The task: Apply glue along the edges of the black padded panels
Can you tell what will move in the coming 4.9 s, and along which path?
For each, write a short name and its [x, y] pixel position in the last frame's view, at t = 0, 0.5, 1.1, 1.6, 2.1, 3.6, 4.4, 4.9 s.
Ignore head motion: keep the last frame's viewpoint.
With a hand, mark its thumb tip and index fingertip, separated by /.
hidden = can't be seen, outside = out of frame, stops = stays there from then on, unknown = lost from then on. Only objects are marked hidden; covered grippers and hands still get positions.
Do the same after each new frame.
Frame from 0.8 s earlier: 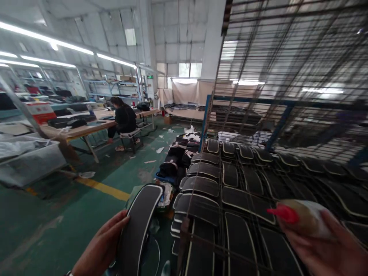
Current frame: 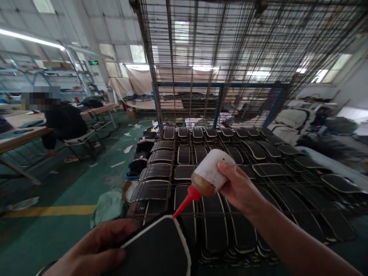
glue bottle with red nozzle: [210, 174] [214, 177] [219, 188] [220, 182] [216, 191] [201, 229] [200, 225] [200, 212]
black padded panel: [151, 257] [151, 248] [142, 241] [145, 235] [145, 237] [124, 238] [133, 223] [132, 226]
left hand: [126, 253]/[137, 249] [128, 240]/[135, 232] [128, 235]/[130, 222] [139, 234]/[138, 217] [141, 232]/[140, 214] [113, 222]/[112, 213] [113, 230]/[110, 223] [110, 234]/[107, 228]
right hand: [218, 163]/[213, 162] [222, 168]/[217, 164] [228, 176]/[222, 172] [228, 173]/[224, 173] [224, 182]/[220, 180] [212, 233]/[209, 199] [210, 233]/[208, 200] [210, 218]/[210, 192]

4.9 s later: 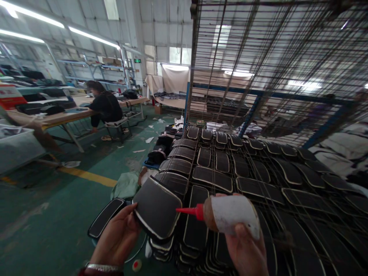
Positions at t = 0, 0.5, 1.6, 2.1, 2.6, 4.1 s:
glue bottle with red nozzle: [227, 215] [229, 180] hidden [180, 209] [186, 221] [247, 215]
black padded panel: [157, 207] [153, 193] [179, 191] [156, 200] [160, 215] hidden
left hand: [140, 207]/[139, 201] [140, 203]/[134, 203] [167, 200]/[166, 205] [168, 208]/[169, 209] [105, 247]/[103, 225] unknown
right hand: [240, 224]/[238, 199] [239, 176]/[234, 170] unknown

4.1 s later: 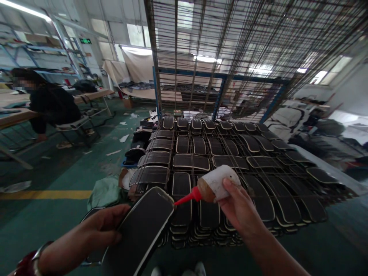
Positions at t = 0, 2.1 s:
glue bottle with red nozzle: [216, 185] [184, 231]
right hand: [225, 179]/[223, 174] [191, 242]/[194, 203]

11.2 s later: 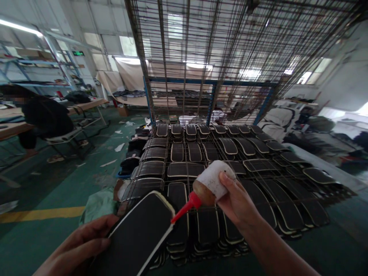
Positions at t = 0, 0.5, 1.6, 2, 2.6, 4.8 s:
glue bottle with red nozzle: [212, 185] [208, 181] [187, 223] [182, 227] [187, 206] [166, 223]
black padded panel: [135, 238] [136, 232] [121, 254] [111, 244] [112, 239] [149, 196]
left hand: [108, 240]/[113, 222] [119, 233]/[119, 218] [120, 221]/[120, 213] [107, 219]/[105, 215] [89, 245]/[88, 237] [152, 213]/[148, 206]
right hand: [221, 173]/[216, 174] [216, 173]/[211, 173] [197, 223]/[193, 195] [192, 228]/[189, 198] [196, 204]/[196, 186] [175, 209]/[167, 208]

